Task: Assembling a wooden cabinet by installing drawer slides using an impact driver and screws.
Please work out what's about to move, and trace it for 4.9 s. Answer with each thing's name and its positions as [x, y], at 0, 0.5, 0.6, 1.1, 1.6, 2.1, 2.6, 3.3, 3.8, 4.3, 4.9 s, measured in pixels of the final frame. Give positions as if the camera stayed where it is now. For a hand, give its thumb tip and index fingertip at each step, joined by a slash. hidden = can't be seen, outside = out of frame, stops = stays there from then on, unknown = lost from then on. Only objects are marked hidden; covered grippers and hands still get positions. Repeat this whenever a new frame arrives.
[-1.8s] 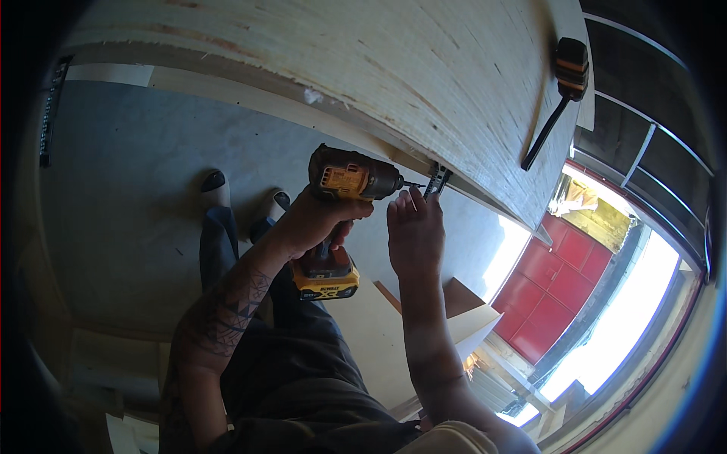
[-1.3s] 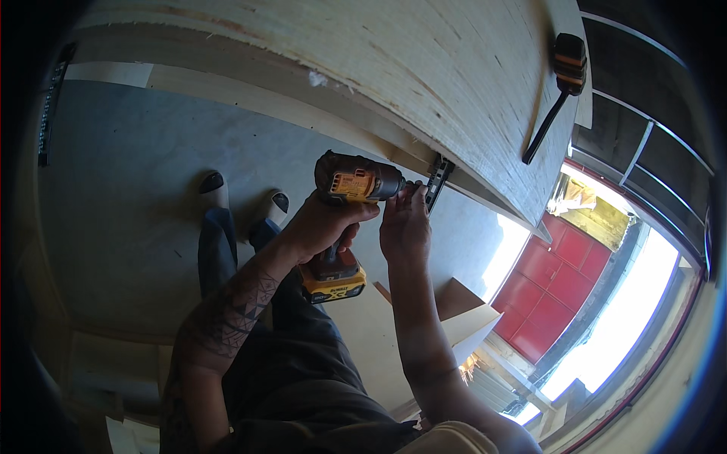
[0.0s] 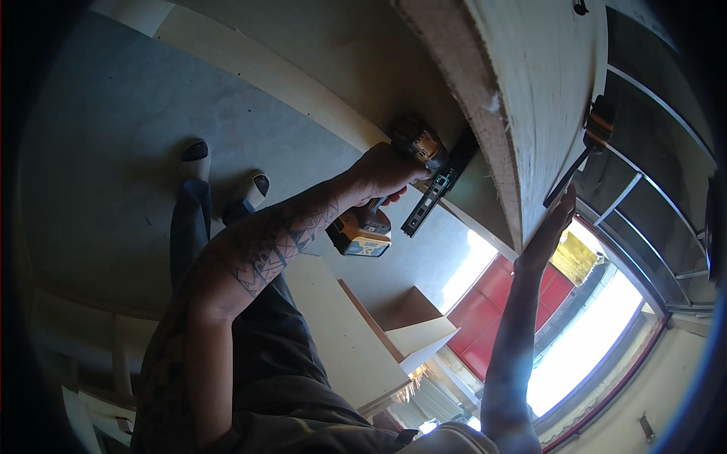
yellow and black impact driver: [389, 184] [387, 185] [387, 184] [387, 182] [389, 182] [389, 181] [383, 181] [374, 192] [370, 194] [375, 191] [374, 189]
left hand: [425, 178]/[413, 184] [422, 178]/[411, 183] [423, 179]/[411, 183] [423, 176]/[411, 182] [425, 175]/[412, 182] [424, 177]/[413, 182] [424, 175]/[413, 179] [407, 185]/[397, 192] [408, 184]/[402, 188] [415, 185]/[405, 176] [415, 184]/[408, 176]

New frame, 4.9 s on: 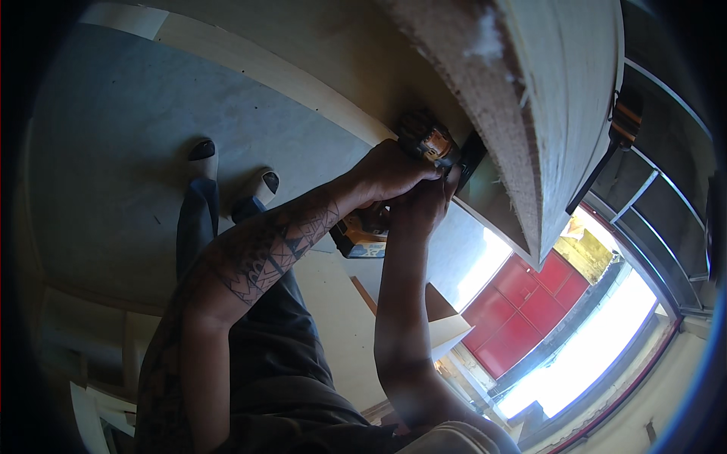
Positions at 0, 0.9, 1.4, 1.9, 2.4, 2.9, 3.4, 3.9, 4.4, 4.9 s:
left hand: [440, 177]/[430, 170] [442, 175]/[432, 168] [443, 172]/[432, 165] [447, 170]/[436, 162] [449, 169]/[438, 163] [452, 169]/[440, 165] unknown
right hand: [438, 169]/[442, 152] [439, 164]/[442, 149] [445, 173]/[450, 150] [446, 163]/[451, 149] [449, 163]/[454, 147] [432, 164]/[434, 150] [447, 165]/[442, 151] [451, 195]/[455, 181] [595, 203]/[597, 182] [590, 202]/[595, 182]

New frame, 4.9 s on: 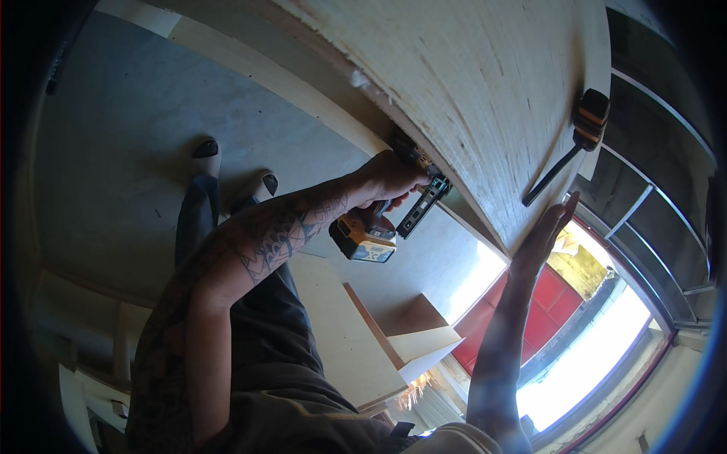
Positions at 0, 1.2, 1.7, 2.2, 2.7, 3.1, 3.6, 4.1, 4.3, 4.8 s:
yellow and black impact driver: [384, 197] [200, 230] [222, 227] [282, 270] [271, 245] [275, 246] [417, 120] [426, 126] [432, 136] [437, 144]
small black screw: hidden hidden hidden [347, 260] [331, 261] [335, 256] [489, 149] hidden hidden hidden
left hand: [426, 181]/[412, 190] [216, 237]/[217, 233] [235, 233]/[233, 234] [296, 277]/[296, 268] [282, 259]/[284, 254] [287, 248]/[285, 246] [470, 117]/[457, 128] [470, 123]/[459, 135] [473, 134]/[462, 140] [479, 139]/[468, 145]
right hand: [567, 210]/[576, 192] [498, 6]/[500, 8] [458, 226]/[476, 222] [365, 274]/[359, 268] [337, 268]/[335, 259] [332, 270]/[331, 251] [148, 255]/[161, 258] [141, 239]/[154, 244] stops

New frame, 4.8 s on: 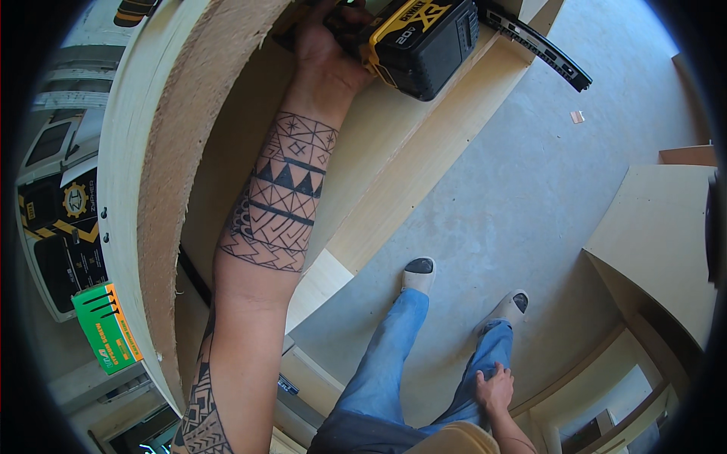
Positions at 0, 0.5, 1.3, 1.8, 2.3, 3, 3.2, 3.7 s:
yellow and black impact driver: [375, 34] [380, 34] [372, 29] [368, 34] [367, 32] [365, 46] [382, 114] [440, 377]
left hand: outside/[343, 1] outside/[347, 0] outside [338, 1]/[341, 4] outside [330, 3]/[358, 10] [350, 64]/[391, 69] [455, 376]/[457, 355]
right hand: [482, 375]/[501, 365] [484, 375]/[504, 364] [485, 373]/[505, 361] [491, 372]/[510, 359] [495, 371]/[513, 358] [494, 374]/[510, 362] [497, 375]/[514, 365] [530, 366]/[537, 354]

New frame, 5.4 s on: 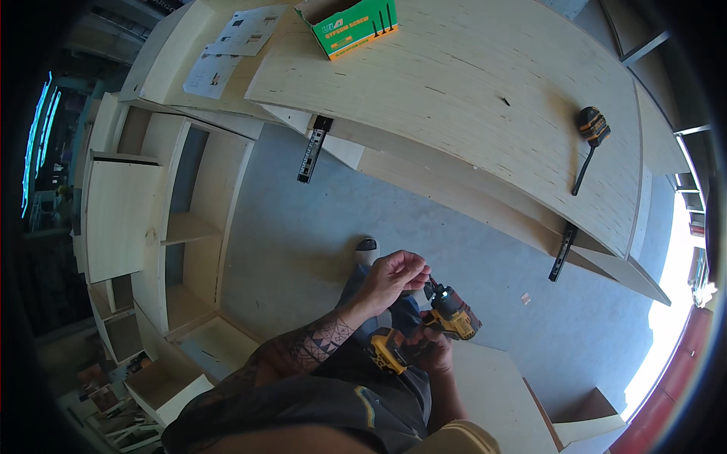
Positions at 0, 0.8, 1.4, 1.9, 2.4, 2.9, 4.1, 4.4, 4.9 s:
yellow and black impact driver: [426, 330] [386, 305] [390, 310] [393, 321] [399, 324] [396, 324] [398, 318] stops
black metal drawer slide: [314, 150] [314, 150] [314, 150] [316, 143] [303, 137] [305, 134] [311, 133] stops
small black screw: [429, 276] [383, 253] [387, 253] [389, 269] [397, 275] [398, 277] [400, 270] stops
left hand: [418, 261]/[424, 264] [372, 243]/[379, 246] [343, 206]/[334, 190] [321, 164]/[309, 141] [297, 160]/[294, 123] [297, 150]/[296, 117] stops
right hand: [429, 332]/[426, 315] [387, 307]/[382, 292] [395, 308]/[390, 294] [398, 323]/[392, 308] [401, 327]/[397, 313] [399, 326]/[396, 312] [402, 319]/[398, 308] stops

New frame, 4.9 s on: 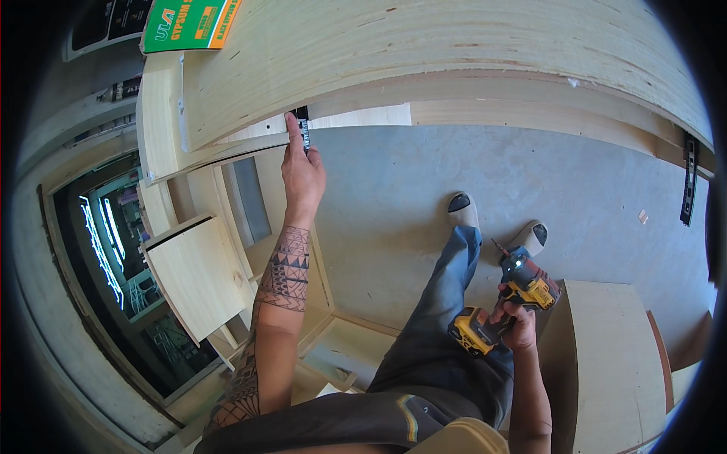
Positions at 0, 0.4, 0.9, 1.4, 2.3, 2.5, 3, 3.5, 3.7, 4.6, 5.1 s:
yellow and black impact driver: [505, 303] [506, 301] [506, 297] [468, 239] [378, 168] [370, 174] [365, 170] [364, 170] [363, 170] [362, 175] [362, 178]
small black screw: [495, 242] [493, 239] [493, 236] [409, 165] hidden hidden hidden hidden hidden hidden hidden
left hand: [311, 149]/[285, 114] [313, 151]/[275, 119] [316, 153]/[276, 130] [297, 186]/[276, 173] [291, 176]/[295, 168] [364, 239]/[358, 234] [447, 285]/[431, 262] stops
right hand: [508, 306]/[504, 287] [508, 304]/[504, 284] [507, 302]/[502, 282] [465, 243]/[452, 226] [364, 154]/[358, 151] [349, 142]/[350, 145] [340, 130]/[345, 136] [340, 132]/[341, 138] [339, 132]/[340, 139] [337, 132]/[338, 137] [337, 127]/[344, 141]

